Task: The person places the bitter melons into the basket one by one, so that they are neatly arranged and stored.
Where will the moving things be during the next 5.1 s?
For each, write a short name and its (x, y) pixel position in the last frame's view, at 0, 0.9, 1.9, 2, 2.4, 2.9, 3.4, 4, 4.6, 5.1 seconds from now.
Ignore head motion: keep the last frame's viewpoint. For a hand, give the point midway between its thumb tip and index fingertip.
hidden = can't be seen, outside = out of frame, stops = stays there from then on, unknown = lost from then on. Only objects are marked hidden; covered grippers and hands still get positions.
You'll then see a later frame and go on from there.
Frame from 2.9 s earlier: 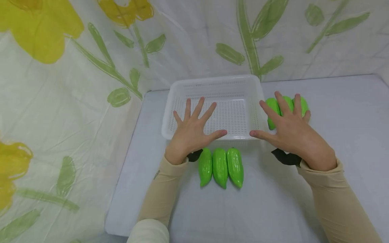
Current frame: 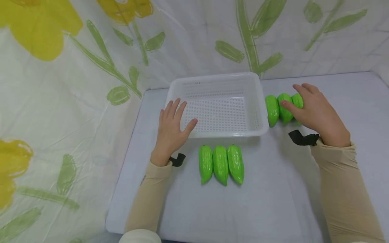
left hand: (188, 112) (179, 117) stops
right hand: (287, 93) (290, 92) (295, 93) (295, 94) (295, 96) (296, 97) (297, 98) (297, 98) (303, 96) (303, 92)

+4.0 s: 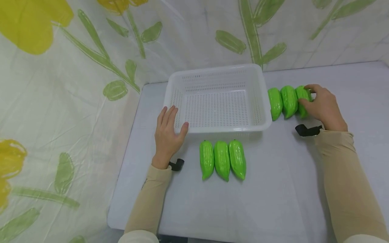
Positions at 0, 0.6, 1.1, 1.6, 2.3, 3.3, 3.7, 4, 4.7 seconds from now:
green bitter melon: (304, 101) (307, 99) (308, 95) (304, 94) (297, 90) (281, 91) (270, 95) (264, 95) (242, 89)
right hand: (302, 91) (307, 89) (308, 85) (304, 84) (297, 80) (282, 81) (271, 86) (264, 85) (240, 80)

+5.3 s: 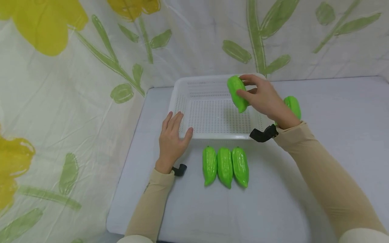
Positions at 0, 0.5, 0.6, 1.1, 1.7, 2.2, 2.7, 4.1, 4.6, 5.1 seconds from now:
green bitter melon: (238, 94) (225, 97) (223, 98) (212, 102) (203, 100) (195, 106) (192, 108) (190, 110) stops
right hand: (236, 84) (221, 89) (219, 89) (208, 93) (198, 93) (190, 99) (187, 101) (188, 105) stops

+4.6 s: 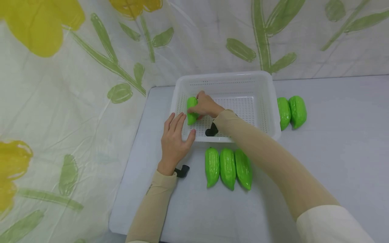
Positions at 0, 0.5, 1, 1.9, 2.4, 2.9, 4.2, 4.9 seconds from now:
right hand: (190, 105) (191, 104) (191, 102) (195, 87) (206, 82) (224, 78) (286, 74) (297, 80)

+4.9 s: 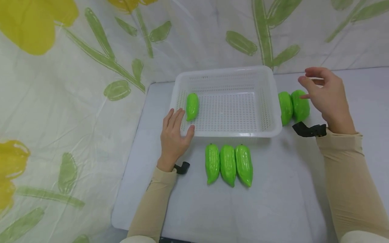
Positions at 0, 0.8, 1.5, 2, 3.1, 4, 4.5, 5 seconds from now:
right hand: (300, 74) (305, 82) (303, 88) (302, 90) (296, 93) (298, 92) (298, 89) (297, 86)

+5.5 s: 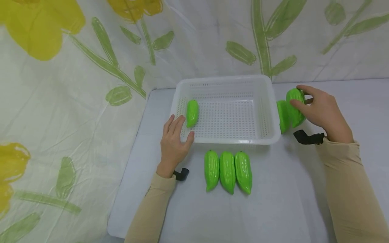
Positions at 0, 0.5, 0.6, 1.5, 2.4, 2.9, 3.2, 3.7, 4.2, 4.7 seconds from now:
green bitter melon: (296, 107) (294, 106) (292, 107) (287, 106) (267, 103) (258, 101) (254, 102) (242, 104) (230, 105) (222, 108)
right hand: (292, 92) (289, 91) (289, 91) (284, 90) (263, 87) (253, 86) (248, 87) (235, 90) (222, 93) (215, 96)

